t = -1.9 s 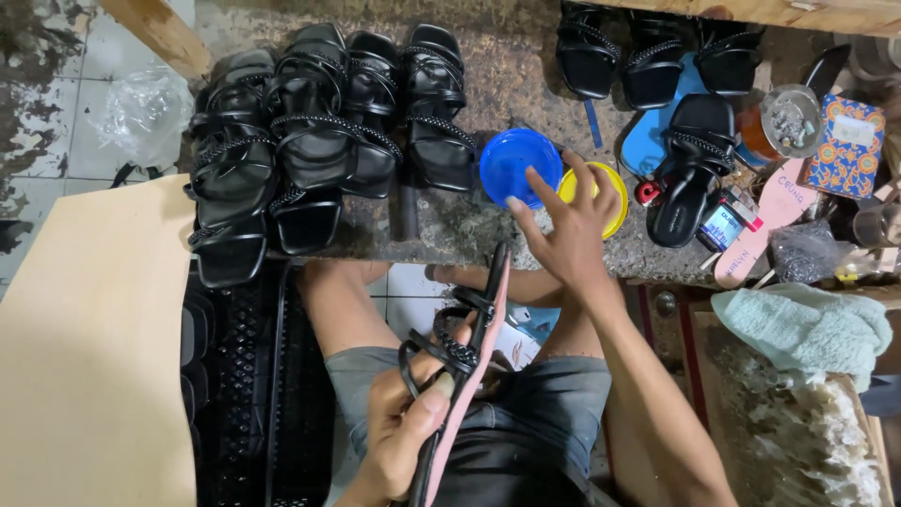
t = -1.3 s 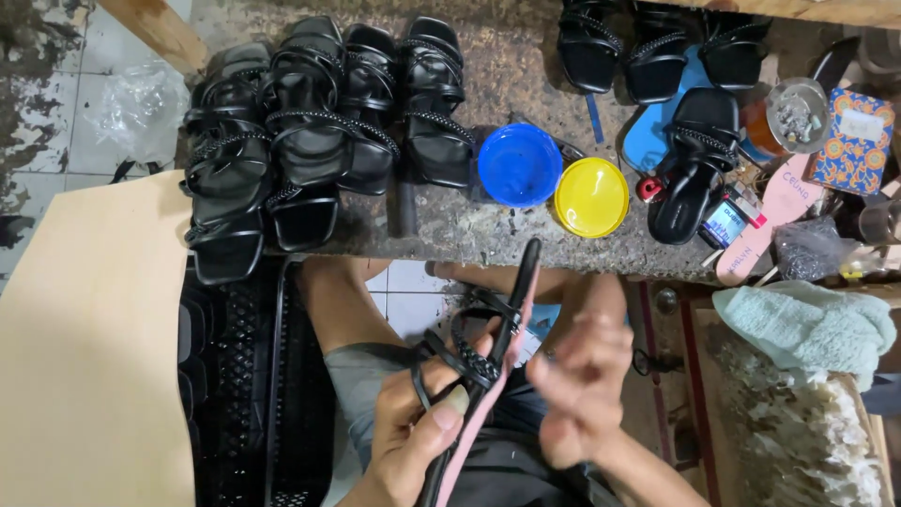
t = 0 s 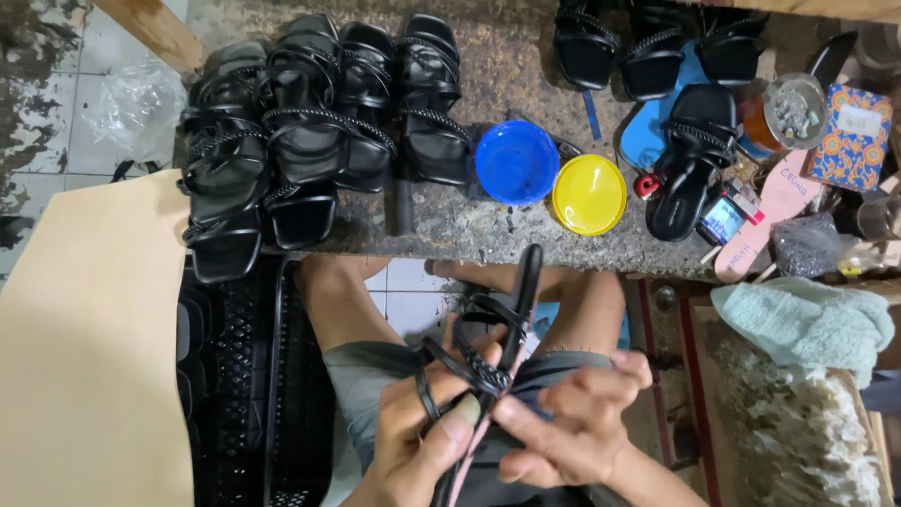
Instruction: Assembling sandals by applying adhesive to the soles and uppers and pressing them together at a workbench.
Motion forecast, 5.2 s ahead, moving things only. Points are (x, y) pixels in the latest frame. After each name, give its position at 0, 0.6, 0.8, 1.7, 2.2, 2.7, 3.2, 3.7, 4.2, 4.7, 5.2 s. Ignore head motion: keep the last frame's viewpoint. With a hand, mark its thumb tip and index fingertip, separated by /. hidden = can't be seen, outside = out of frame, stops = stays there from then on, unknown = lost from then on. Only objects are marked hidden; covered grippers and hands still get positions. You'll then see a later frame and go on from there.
black strappy sandal with pink underside: (487, 394) (439, 363) (447, 363) (498, 398) (497, 395) (494, 395) (496, 386) (501, 388) (500, 380) (496, 380) (451, 367)
left hand: (466, 418)/(503, 352) (419, 355)/(421, 388) (428, 355)/(443, 383) (469, 417)/(507, 418) (467, 413)/(497, 415) (464, 411)/(506, 395) (464, 411)/(485, 429) (469, 419)/(513, 398) (468, 407)/(514, 382) (469, 399)/(509, 400) (423, 353)/(448, 369)
right hand: (521, 457)/(518, 402) (523, 213)/(519, 204) (569, 277)/(546, 258) (533, 452)/(526, 385) (527, 477)/(511, 401) (528, 482)/(511, 399) (525, 490)/(510, 412) (528, 475)/(501, 417) (513, 492)/(501, 415) (531, 504)/(502, 430) (546, 243)/(548, 214)

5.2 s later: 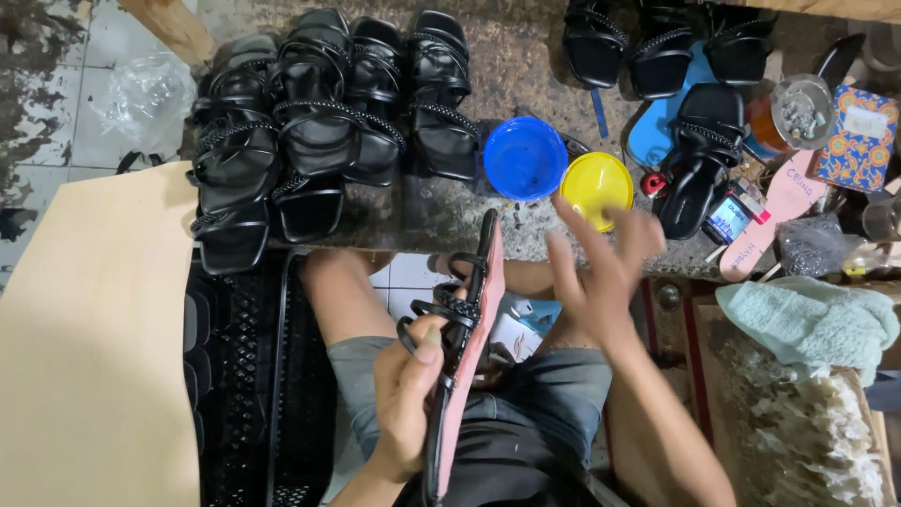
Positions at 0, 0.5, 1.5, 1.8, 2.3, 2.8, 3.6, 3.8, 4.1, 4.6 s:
black strappy sandal with pink underside: (463, 358) (465, 348) (504, 356) (499, 352) (506, 353) (459, 307) (481, 299) (486, 299) (499, 319) (503, 312)
left hand: (436, 343)/(460, 360) (433, 336)/(454, 361) (473, 357)/(505, 375) (469, 356)/(507, 358) (475, 360)/(507, 368) (425, 308)/(469, 275) (445, 287)/(500, 283) (446, 294)/(499, 275) (467, 303)/(517, 303) (469, 286)/(516, 296)
right hand: (557, 238)/(559, 209) (539, 209)/(527, 220) (514, 482)/(492, 425) (518, 485)/(493, 429) (512, 493)/(497, 426) (533, 214)/(544, 180) (497, 462)/(468, 390) (492, 476)/(475, 402) (510, 451)/(490, 369) (542, 496)/(476, 444)

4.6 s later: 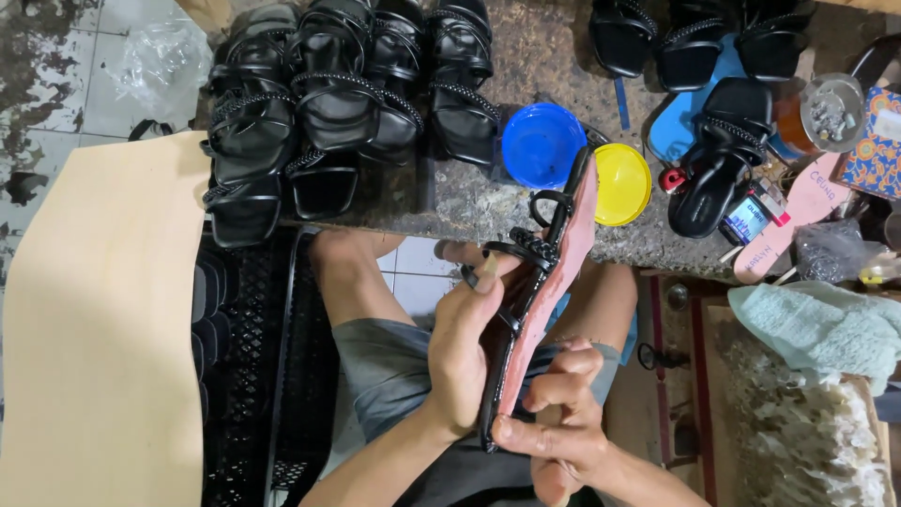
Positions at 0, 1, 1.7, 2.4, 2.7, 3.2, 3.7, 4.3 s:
black strappy sandal with pink underside: (529, 299) (530, 311) (528, 312) (528, 308) (521, 306) (474, 337) (429, 293) (484, 328)
left hand: (497, 271)/(543, 284) (496, 264)/(532, 253) (494, 267)/(531, 257) (495, 262)/(527, 256) (484, 258)/(515, 251) (434, 263)/(478, 286) (432, 300)/(425, 288) (491, 345)/(450, 277)
right hand: (561, 487)/(494, 431) (516, 497)/(497, 403) (520, 488)/(496, 402) (502, 476)/(490, 389) (479, 465)/(473, 391) (580, 321)/(626, 220) (555, 234)/(568, 185) (584, 222)/(549, 211)

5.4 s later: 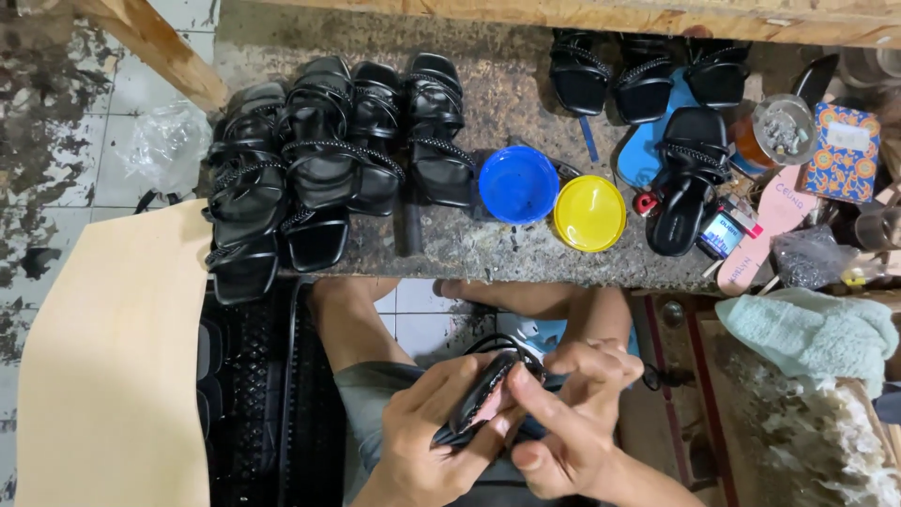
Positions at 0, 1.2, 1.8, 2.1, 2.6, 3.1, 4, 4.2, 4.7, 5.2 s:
black strappy sandal with pink underside: (491, 392) (473, 398) (448, 397) (479, 405) (486, 413) (484, 417) (475, 416) (478, 409) (507, 422) (510, 418)
left hand: (505, 411)/(482, 359) (488, 402)/(477, 316) (471, 395)/(446, 310) (490, 418)/(481, 335) (488, 447)/(498, 367) (482, 452)/(501, 365) (441, 399)/(435, 420) (458, 401)/(422, 425) (480, 435)/(438, 455) (483, 429)/(449, 453)
right hand: (532, 453)/(516, 368) (522, 379)/(512, 333) (528, 231)/(524, 223) (560, 427)/(527, 358) (533, 467)/(513, 393) (533, 479)/(510, 408) (548, 343)/(573, 270) (562, 372)/(575, 309) (557, 422)/(568, 337) (546, 473)/(542, 395)

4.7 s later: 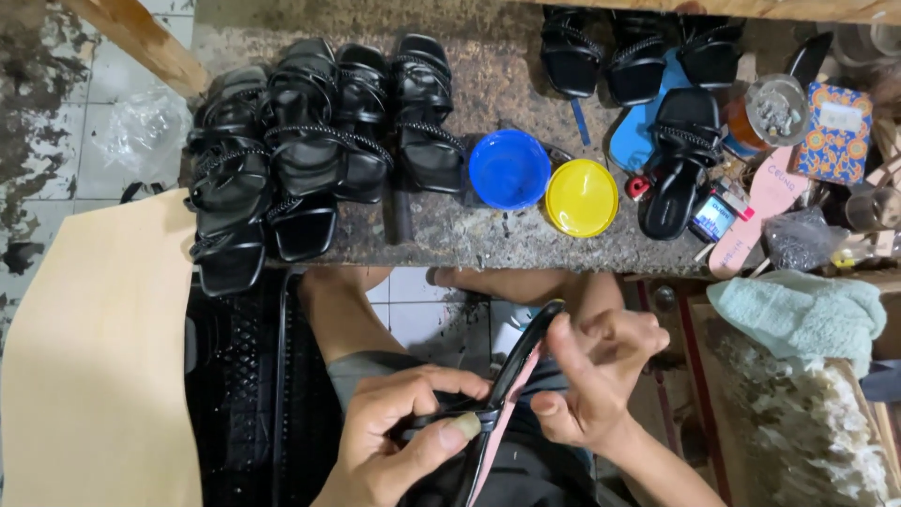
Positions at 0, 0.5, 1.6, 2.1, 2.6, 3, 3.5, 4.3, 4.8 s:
black strappy sandal with pink underside: (494, 411) (497, 407) (492, 401) (484, 392) (448, 374) (440, 370) (472, 391) (456, 399) (455, 378)
left hand: (467, 425)/(425, 446) (470, 419)/(436, 444) (475, 414)/(439, 442) (465, 399)/(438, 424) (415, 373)/(391, 403) (409, 362)/(392, 394) (444, 389)/(423, 424) (427, 360)/(427, 375) (406, 411)/(434, 366)
right hand: (546, 410)/(557, 325) (536, 462)/(532, 384) (525, 462)/(522, 401) (513, 435)/(511, 366) (495, 203)/(509, 184) (539, 250)/(513, 243) (520, 453)/(488, 395) (543, 341)/(564, 263) (527, 302)/(544, 213)

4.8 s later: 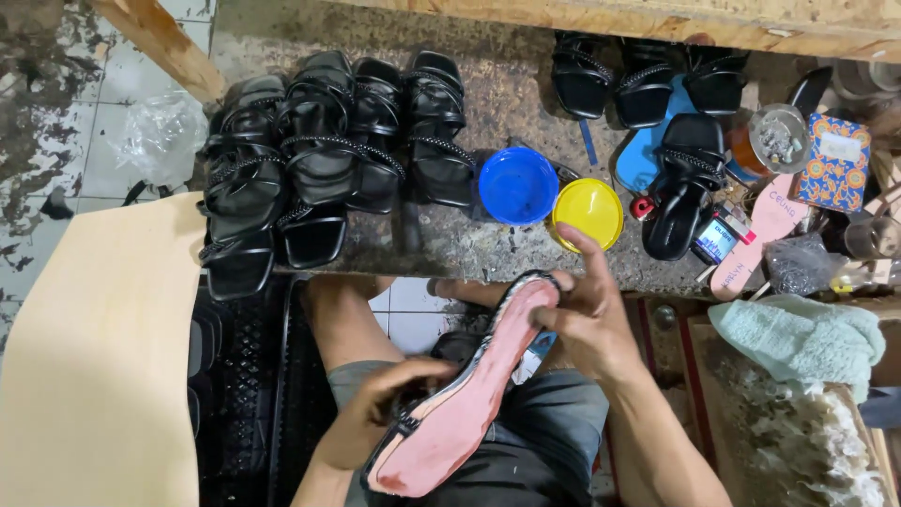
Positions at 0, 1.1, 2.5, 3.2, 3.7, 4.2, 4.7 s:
black strappy sandal with pink underside: (467, 387) (492, 372) (511, 377) (514, 379) (496, 367) (465, 349) (469, 337)
left hand: (419, 419)/(446, 375) (479, 418)/(481, 365) (466, 433)/(498, 393) (467, 428)/(499, 394) (474, 410)/(486, 364) (465, 384)/(458, 338) (467, 380)/(460, 333)
right hand: (540, 315)/(559, 228) (541, 428)/(521, 356) (540, 506)/(518, 440) (542, 485)/(513, 439) outside/(497, 449) (506, 222)/(516, 202) (568, 342)/(533, 309)

